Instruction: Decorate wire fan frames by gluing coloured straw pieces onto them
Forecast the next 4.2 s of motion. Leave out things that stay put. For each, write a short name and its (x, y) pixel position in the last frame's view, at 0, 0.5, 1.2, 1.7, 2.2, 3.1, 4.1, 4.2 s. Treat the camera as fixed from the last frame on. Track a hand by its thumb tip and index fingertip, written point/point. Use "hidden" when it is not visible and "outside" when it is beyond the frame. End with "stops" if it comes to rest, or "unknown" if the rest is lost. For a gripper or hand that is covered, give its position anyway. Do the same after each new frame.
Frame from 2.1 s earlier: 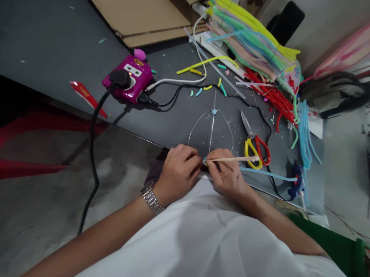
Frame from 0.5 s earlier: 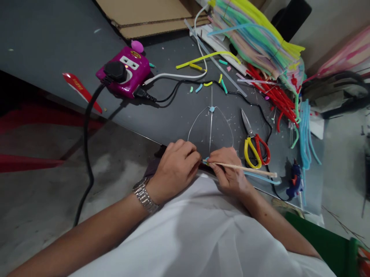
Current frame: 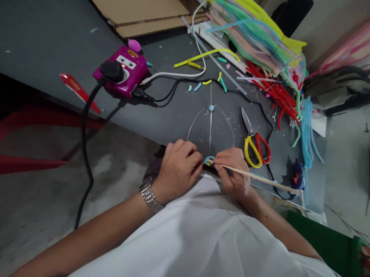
wooden stick: (257, 178) (241, 177) (302, 169) (224, 159) (225, 162) (228, 157) (264, 131) (264, 131)
wire fan frame: (211, 132) (211, 132) (211, 135) (217, 134) (220, 131) (219, 131) stops
light blue pipe cleaner: (210, 158) (249, 174) (245, 171) (265, 178) (226, 166) (224, 163) (215, 159) (215, 160)
left hand: (202, 160)/(199, 163) (202, 160)/(199, 163) (202, 162)/(202, 163) (215, 165)/(208, 160) (215, 160)/(211, 157) (212, 161)/(216, 160) (212, 160)/(213, 156) (212, 159)/(212, 156)
right hand: (217, 164)/(213, 165) (211, 165)/(209, 168) (254, 165)/(248, 164) (235, 164)/(230, 161) (237, 172)/(233, 169) (235, 170)/(235, 169) (222, 166)/(219, 167) (224, 164)/(219, 165)

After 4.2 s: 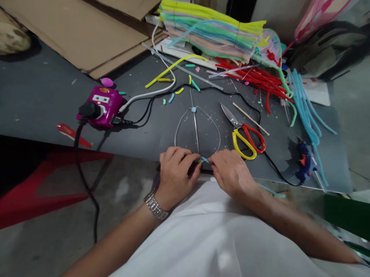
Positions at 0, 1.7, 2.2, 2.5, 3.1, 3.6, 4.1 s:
light blue pipe cleaner: (206, 161) (237, 178) (237, 178) (237, 178) (237, 178) (212, 160) (233, 169)
blue hot glue gun: (305, 161) (309, 165) (313, 158) (319, 148) (255, 168) (247, 148) (259, 113)
left hand: (198, 162)/(199, 159) (195, 152)/(198, 152) (198, 159)/(204, 154) (196, 160)/(203, 153) (193, 150)/(201, 152) (200, 166)/(202, 161) (203, 161)/(207, 158)
right hand: (214, 163)/(210, 166) (301, 163)/(306, 172) unknown

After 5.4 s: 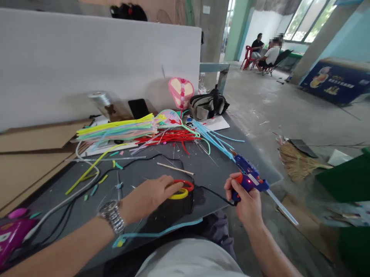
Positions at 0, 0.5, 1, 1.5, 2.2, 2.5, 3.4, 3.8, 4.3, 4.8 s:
wire fan frame: (120, 198) (120, 198) (120, 198) (119, 218) (135, 191) (137, 191) (140, 185) (140, 185) (138, 186) (136, 185)
light blue pipe cleaner: (160, 233) (160, 233) (160, 233) (150, 274) (139, 246) (143, 244) (148, 245) (150, 243) (151, 243) (153, 242)
blue hot glue gun: (249, 177) (256, 187) (218, 176) (213, 173) (149, 196) (143, 196) (148, 200) stops
red and yellow scissors: (178, 189) (220, 151) (212, 151) stops
left hand: (164, 190)/(182, 186) (220, 151)/(224, 149) (104, 218)/(111, 214) (106, 239)/(107, 245) (117, 227)/(118, 220) (118, 219)/(122, 209) (120, 211)/(125, 210) stops
right hand: (233, 180)/(233, 178) (240, 188)/(239, 187) (199, 185)/(202, 181) (196, 181)/(199, 176) (135, 210)/(142, 208) (125, 212)/(137, 208) (139, 213)/(145, 206) (140, 212)/(145, 202) (139, 212)/(146, 204) (137, 213)/(144, 202)

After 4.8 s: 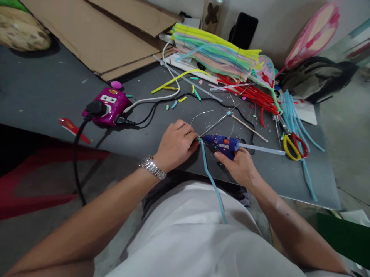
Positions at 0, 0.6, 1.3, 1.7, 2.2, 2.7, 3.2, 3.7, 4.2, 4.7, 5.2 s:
right hand: (215, 152)/(215, 145) (215, 152)/(214, 146) (214, 151)/(214, 146) (214, 151)/(213, 148) (213, 150)/(212, 147) (212, 150)/(212, 147) (213, 150)/(212, 145) (213, 151)/(213, 150) (212, 150)/(213, 150) (213, 151)/(214, 153) (213, 152)/(215, 155)

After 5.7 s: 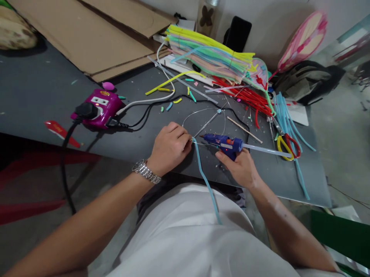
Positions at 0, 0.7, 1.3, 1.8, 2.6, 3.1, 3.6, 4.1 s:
light blue pipe cleaner: (206, 180) (201, 180) (197, 181) (191, 184) (202, 179) (189, 179) stops
blue hot glue gun: (227, 145) (257, 152) (276, 167) stops
right hand: (217, 151)/(216, 149) (244, 152)/(240, 153) (287, 180)/(278, 177) (191, 159)/(185, 155) (197, 158)/(192, 158) (201, 150)/(193, 145) (200, 142)/(193, 137) (201, 141)/(193, 137)

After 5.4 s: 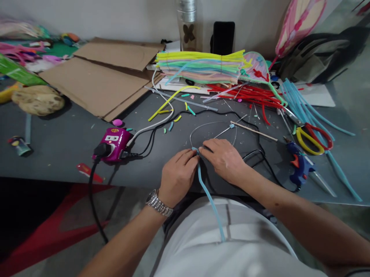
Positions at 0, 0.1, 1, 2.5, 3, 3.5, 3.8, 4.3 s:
light blue pipe cleaner: (207, 193) (207, 193) (206, 194) (190, 194) (175, 190) (184, 204) (185, 202) (180, 199)
blue hot glue gun: (299, 164) (299, 164) (299, 164) (299, 164) (297, 166) (330, 151) (264, 139) (239, 150)
right hand: (207, 155)/(201, 152) (206, 155)/(200, 151) (205, 153)/(202, 154) (245, 149)/(236, 141) (295, 164)/(307, 177) (317, 159)/(318, 160) (267, 153)/(259, 144) (232, 162)/(227, 162)

